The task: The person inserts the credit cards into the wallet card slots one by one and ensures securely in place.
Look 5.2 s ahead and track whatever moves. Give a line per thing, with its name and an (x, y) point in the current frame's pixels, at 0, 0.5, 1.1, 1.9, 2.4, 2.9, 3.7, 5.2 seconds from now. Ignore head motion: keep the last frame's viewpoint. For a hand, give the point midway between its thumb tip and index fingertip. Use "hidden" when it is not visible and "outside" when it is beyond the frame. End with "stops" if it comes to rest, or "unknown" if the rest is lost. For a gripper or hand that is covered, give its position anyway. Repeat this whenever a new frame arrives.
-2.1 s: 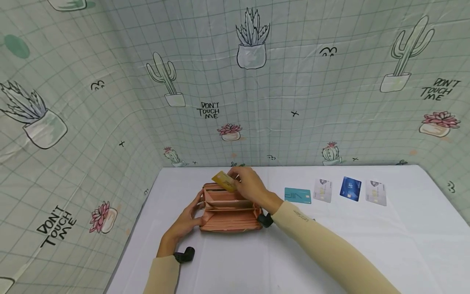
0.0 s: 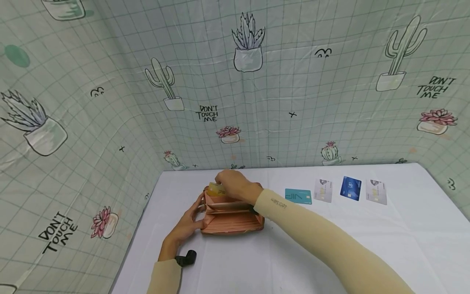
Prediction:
right hand: (221, 186) (220, 189) (221, 187) (220, 191) (222, 190) (223, 191) (217, 194) (294, 207)

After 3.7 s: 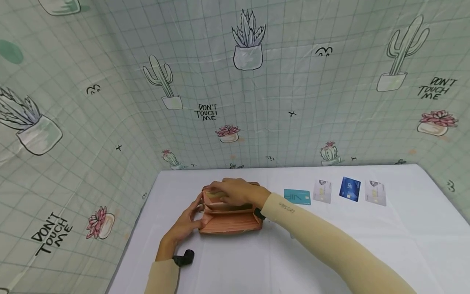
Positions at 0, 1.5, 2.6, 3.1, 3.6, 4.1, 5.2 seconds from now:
silver credit card: (297, 230) (297, 230) (304, 227) (304, 225) (304, 226) (304, 227) (258, 182)
right hand: (216, 194) (293, 207) (304, 225) (306, 226) (306, 225) (307, 222) (266, 179)

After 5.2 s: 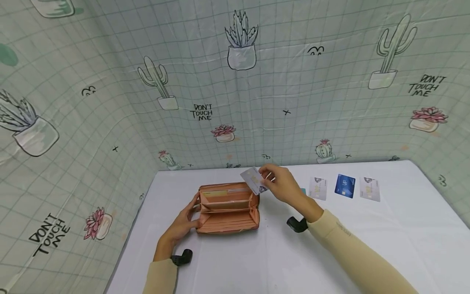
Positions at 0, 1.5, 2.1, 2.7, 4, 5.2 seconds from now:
silver credit card: (254, 180) (239, 187) stops
right hand: (261, 177) (243, 183) (242, 185) (242, 190) (251, 186) (296, 193)

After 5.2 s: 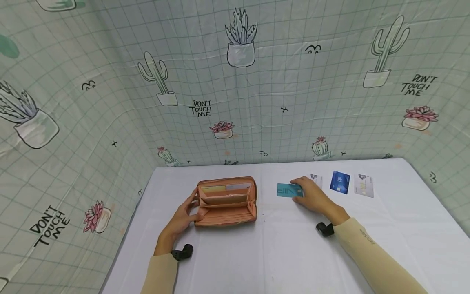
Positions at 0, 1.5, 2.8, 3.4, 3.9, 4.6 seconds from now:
salmon pink zip wallet: (226, 202) (236, 197) (241, 200) (249, 203) (247, 203) (240, 204)
gold credit card: (214, 189) (222, 193) (224, 203) (235, 210) (233, 213) (231, 217)
silver credit card: (237, 187) (240, 180) (231, 183) (233, 189) (229, 192) (219, 201)
left hand: (204, 199) (212, 201) (220, 205) (232, 213) (219, 188) (214, 185)
right hand: (292, 189) (269, 187) (266, 188) (270, 197) (269, 196) (259, 190)

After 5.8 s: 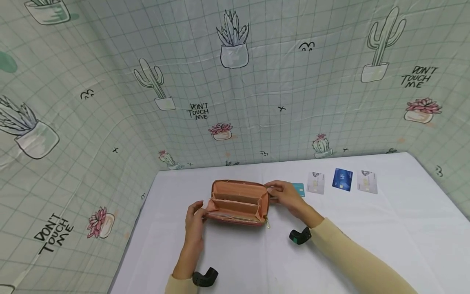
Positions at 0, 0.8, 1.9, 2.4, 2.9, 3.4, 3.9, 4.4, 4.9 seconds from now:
teal credit card: (297, 189) (297, 189) (297, 189) (289, 189) (288, 189) (282, 182) (252, 177) (232, 180) (226, 180)
right hand: (267, 187) (258, 184) (290, 186) (290, 187) (290, 189) (285, 176) (260, 173) (240, 176) (234, 177)

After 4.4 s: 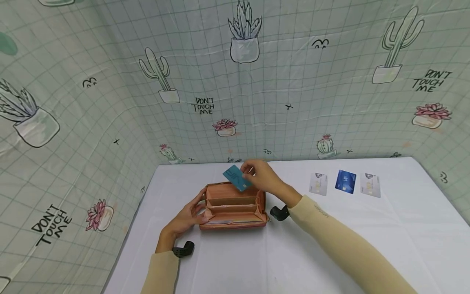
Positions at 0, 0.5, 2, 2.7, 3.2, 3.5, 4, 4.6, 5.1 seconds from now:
teal credit card: (237, 178) (231, 178) (222, 184) (221, 186) (221, 187) (220, 188) (220, 191) stops
right hand: (244, 174) (238, 175) (225, 176) (220, 180) (220, 183) (222, 185) (220, 192) (226, 189) (280, 172)

